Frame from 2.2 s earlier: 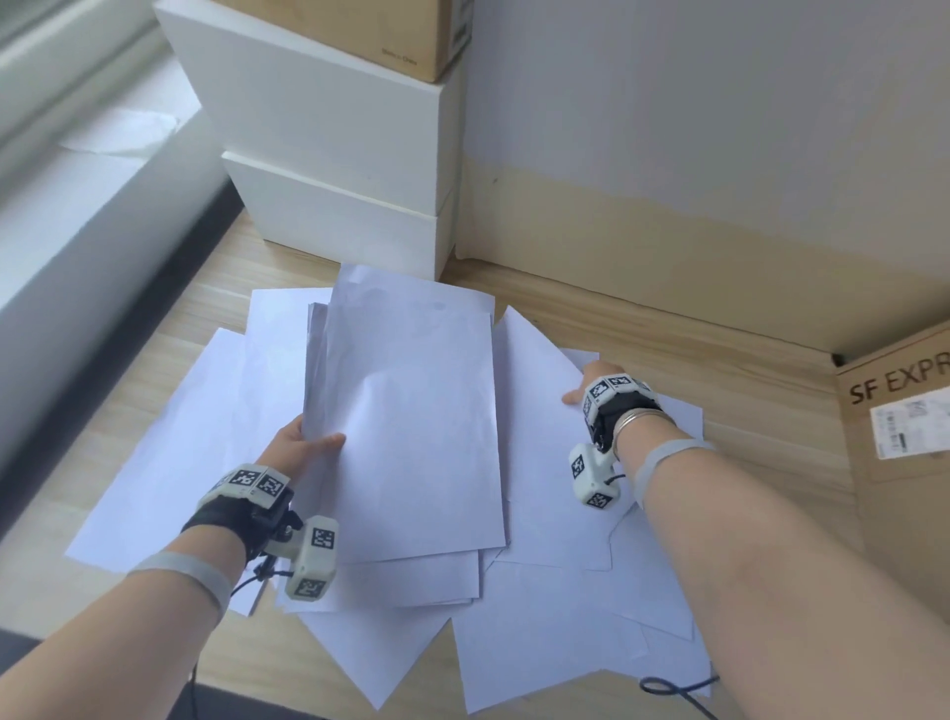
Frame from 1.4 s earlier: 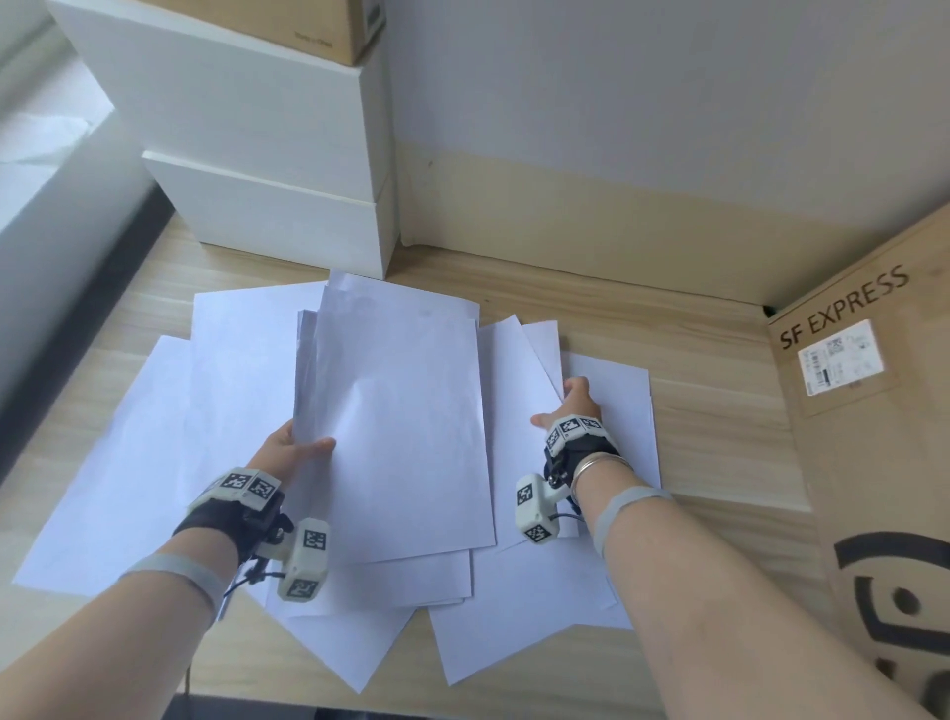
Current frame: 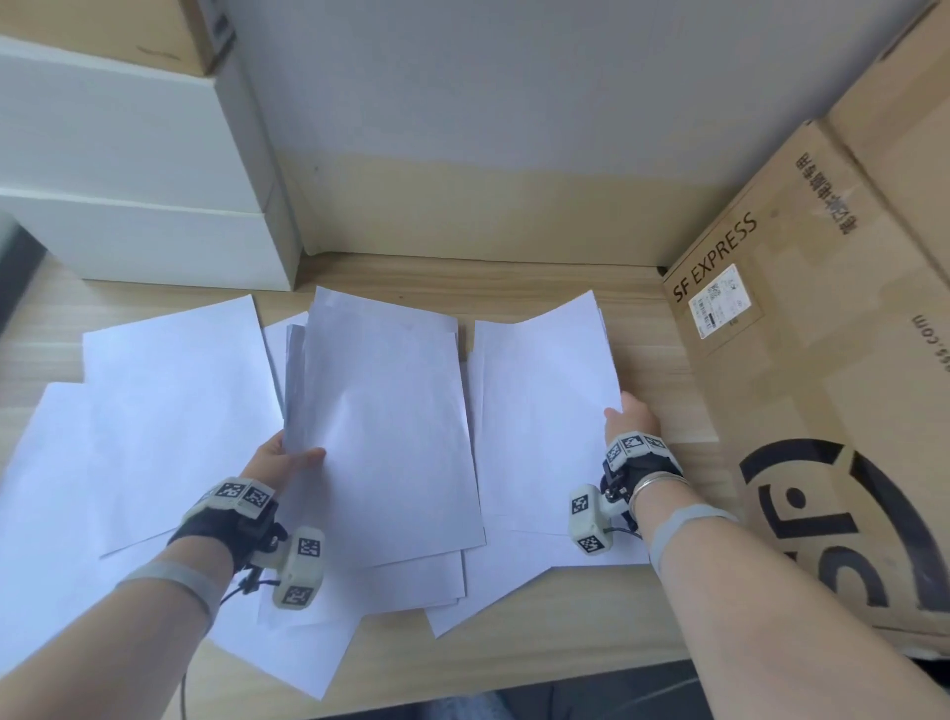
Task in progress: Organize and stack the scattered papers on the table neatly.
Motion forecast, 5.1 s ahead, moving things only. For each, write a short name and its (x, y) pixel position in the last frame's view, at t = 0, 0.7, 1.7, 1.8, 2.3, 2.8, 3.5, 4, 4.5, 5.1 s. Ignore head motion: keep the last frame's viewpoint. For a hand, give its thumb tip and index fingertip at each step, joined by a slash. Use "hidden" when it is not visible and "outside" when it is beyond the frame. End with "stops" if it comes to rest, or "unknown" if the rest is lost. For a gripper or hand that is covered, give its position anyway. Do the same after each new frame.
stack of white paper: (378, 445) (398, 450) (402, 463) (401, 464) (355, 481) (400, 472) (409, 283) (386, 305) (376, 311) (383, 317)
small bunch of white sheets: (546, 423) (556, 422) (617, 348) (586, 349) (465, 430) hidden hidden hidden hidden hidden
left hand: (322, 456)/(319, 446) (341, 458)/(336, 442) (340, 465)/(332, 448) (341, 467)/(333, 450) (335, 462)/(333, 453) (355, 459)/(345, 448) (344, 350)/(335, 336) (327, 278)/(302, 248) (267, 202)/(262, 206) (328, 306)/(307, 267)
right hand: (618, 415)/(609, 411) (622, 412)/(624, 417) (684, 352)/(673, 345) (655, 346)/(644, 339) (529, 396)/(527, 390) (465, 445)/(477, 430) (487, 320)/(488, 306) (450, 286)/(464, 261) (443, 284)/(461, 264) (486, 212)/(474, 232)

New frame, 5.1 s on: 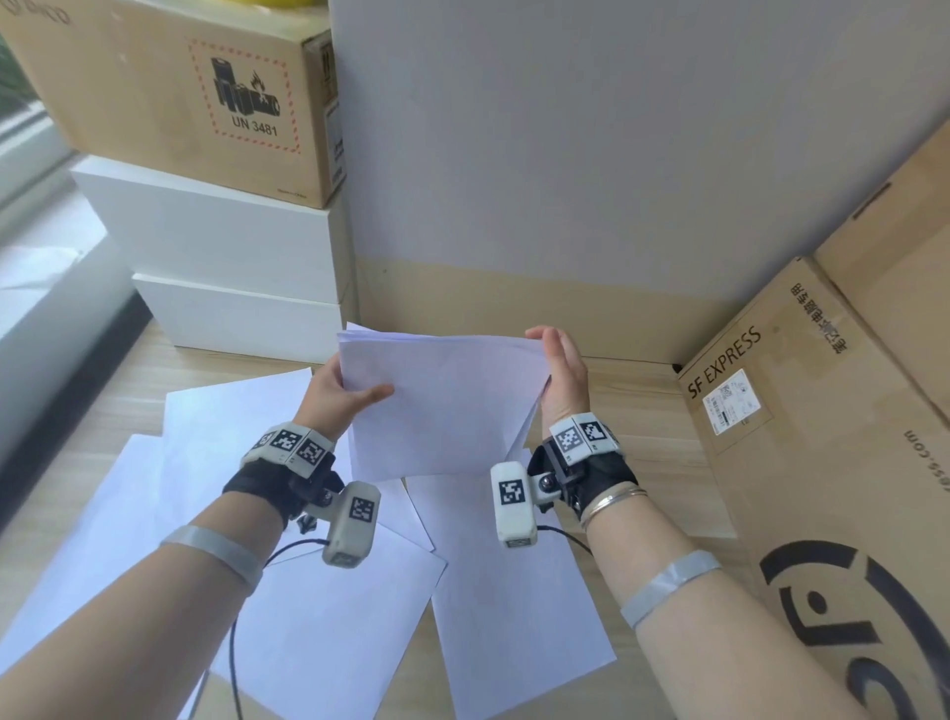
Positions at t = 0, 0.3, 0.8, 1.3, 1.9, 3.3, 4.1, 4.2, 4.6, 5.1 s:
stack of white paper: (442, 401) (441, 406) (458, 394) (470, 418) (475, 426) (493, 449) (510, 440) (504, 441) (505, 448) (513, 447)
white paper sheet: (223, 438) (223, 438) (223, 438) (223, 438) (223, 438) (236, 470) (311, 499) (311, 499) (310, 498) (277, 509)
left hand: (397, 388)/(383, 355) (397, 391)/(386, 361) (404, 368)/(404, 358) (429, 441)/(419, 425) (426, 448)/(417, 432) (317, 478)/(312, 450) (266, 529)/(234, 498) (261, 540)/(211, 510) (266, 541)/(217, 496) (199, 534)/(195, 532)
right hand: (534, 325)/(523, 338) (548, 329)/(537, 329) (510, 402)/(525, 370) (507, 443)/(521, 428) (508, 450)/(522, 438) (519, 476)/(545, 483) (532, 470)/(544, 478) (527, 473)/(540, 481) (527, 476)/(540, 483) (534, 479)/(547, 490)

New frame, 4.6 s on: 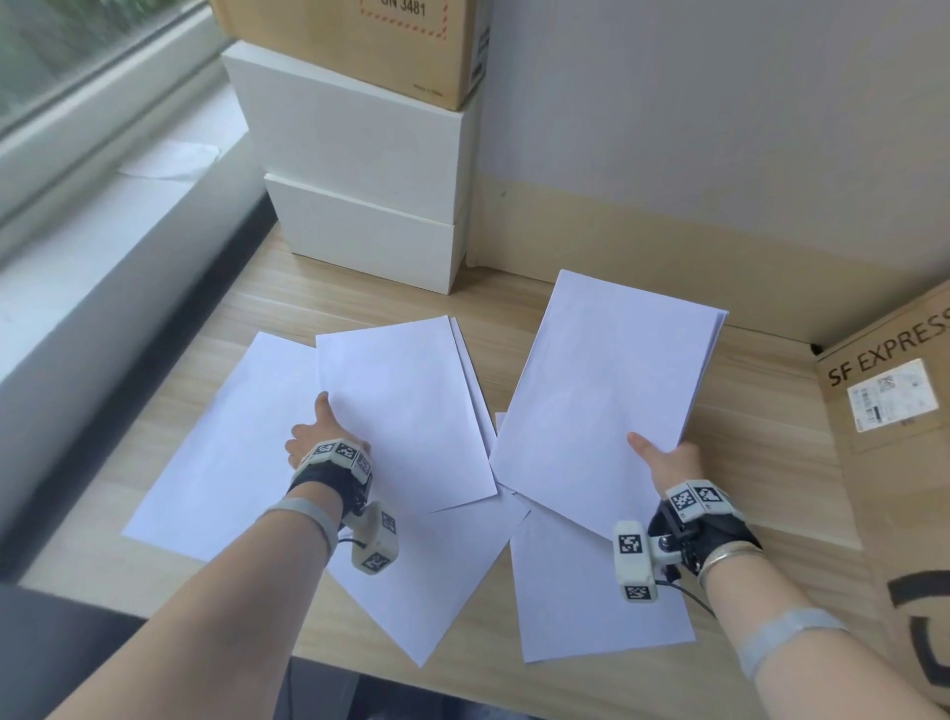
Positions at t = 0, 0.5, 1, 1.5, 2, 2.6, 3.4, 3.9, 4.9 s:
stack of white paper: (609, 401) (616, 402) (593, 394) (589, 392) (594, 387) (627, 401) (659, 421) (662, 431) (636, 414)
white paper sheet: (404, 416) (373, 420) (320, 428) (319, 435) (350, 460) (390, 446) (446, 397) (442, 407) (516, 370)
white paper sheet: (227, 453) (227, 453) (214, 465) (286, 521) (350, 592) hidden hidden hidden hidden
white paper sheet: (472, 389) (472, 389) (472, 389) (472, 389) (472, 389) (472, 389) (373, 354) (375, 347) hidden
white paper sheet: (426, 561) (426, 561) (426, 561) (426, 561) (426, 561) (426, 561) (469, 510) (465, 521) hidden
left hand: (362, 446)/(322, 397) (305, 428)/(301, 426) (239, 443)/(235, 431) (243, 423)/(254, 415) (277, 488)/(279, 485) (304, 459)/(316, 456) (395, 401)/(348, 375) (380, 416)/(373, 408) (459, 371)/(452, 340)
right hand: (630, 435)/(641, 444) (636, 439)/(648, 454) (608, 431)/(619, 443) (601, 423)/(619, 437) (610, 420)/(620, 435) (644, 441)/(650, 444) (672, 458)/(687, 472) (675, 472)/(692, 493) (617, 433)/(640, 443)

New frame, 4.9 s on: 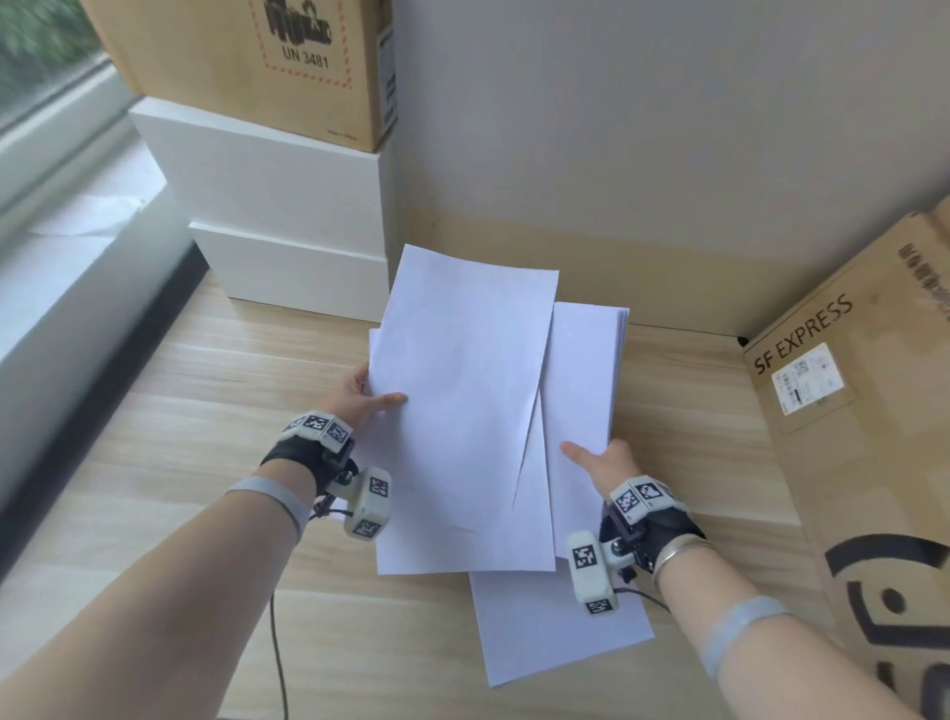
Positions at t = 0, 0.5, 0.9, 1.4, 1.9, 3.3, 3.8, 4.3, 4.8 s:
stack of white paper: (579, 423) (521, 422) (546, 329) (522, 368) (525, 355) (510, 340) (508, 337) (503, 342) (503, 333)
white paper sheet: (460, 393) (508, 384) hidden hidden hidden hidden hidden hidden hidden
left hand: (402, 401)/(395, 371) (449, 397)/(439, 370) (470, 349)/(465, 319) (485, 355)/(460, 325) (465, 355)/(465, 332) (473, 327)/(451, 296) (437, 247)/(436, 262) (467, 308)/(441, 249) (449, 341)/(452, 335)
right hand: (562, 444)/(587, 450) (572, 429)/(566, 445) (601, 379)/(604, 361) (574, 380)/(593, 354) (592, 392)/(590, 366) (617, 305)/(630, 260) (604, 284)/(598, 287) (549, 344)/(573, 302) (548, 355)/(560, 348)

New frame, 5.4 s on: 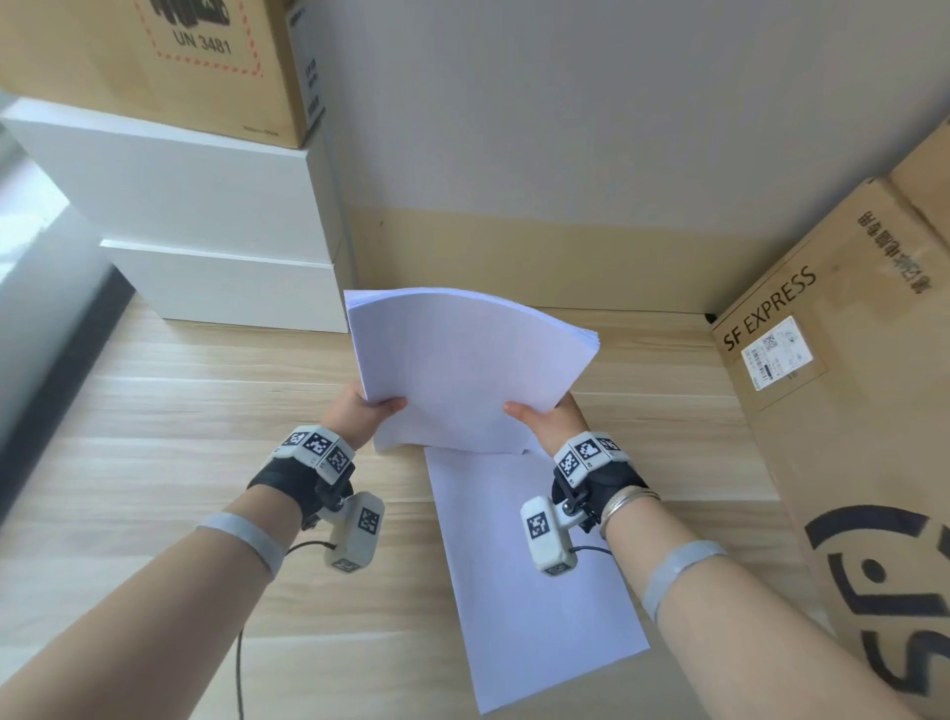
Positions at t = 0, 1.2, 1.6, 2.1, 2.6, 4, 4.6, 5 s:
stack of white paper: (463, 371) (463, 459) (444, 463) (426, 483) (424, 487) (428, 493) (449, 491) (472, 420)
white paper sheet: (531, 564) (531, 564) (531, 564) (531, 564) (562, 577) (614, 478) hidden hidden
left hand: (403, 403)/(406, 394) (416, 465)/(419, 460) (392, 474)/(389, 465) (374, 494)/(373, 474) (375, 494)/(372, 475) (377, 498)/(374, 477) (404, 490)/(393, 481) (418, 441)/(421, 430)
right hand: (503, 404)/(513, 392) (510, 485)/(523, 482) (565, 503)/(576, 477) (560, 537)/(593, 481) (566, 532)/(585, 518) (665, 445)/(659, 440) (521, 477)/(528, 471) (524, 427)/(529, 422)

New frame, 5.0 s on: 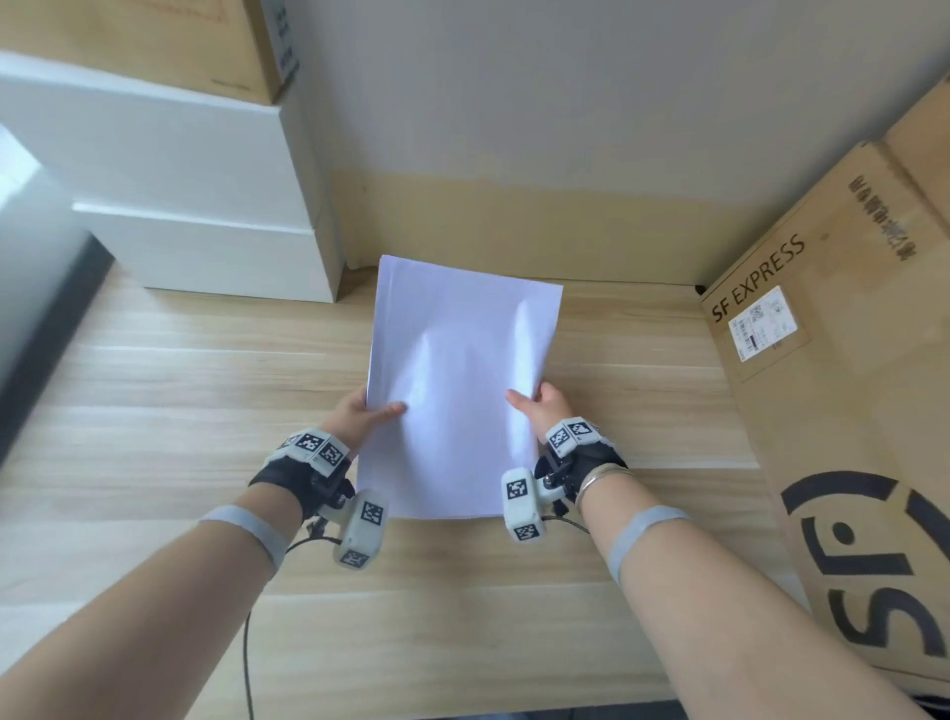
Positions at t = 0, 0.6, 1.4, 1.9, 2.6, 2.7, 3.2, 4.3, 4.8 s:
stack of white paper: (456, 389) (462, 346) (454, 339) (452, 337) (458, 332) (451, 333) (448, 334) (464, 357) (459, 343)
left hand: (402, 409)/(405, 398) (417, 366)/(407, 336) (369, 247)/(370, 261) (343, 218)/(364, 259) (337, 201)/(363, 247) (351, 214)/(364, 247) (400, 358)/(394, 329) (408, 383)/(405, 365) (409, 383)/(402, 375)
right hand: (507, 395)/(513, 391) (507, 378)/(521, 354) (567, 260)/(554, 267) (507, 281)/(538, 241) (521, 313)/(538, 265) (520, 311)/(526, 295) (526, 296)/(530, 289) (504, 382)/(520, 354) (504, 380)/(512, 377)

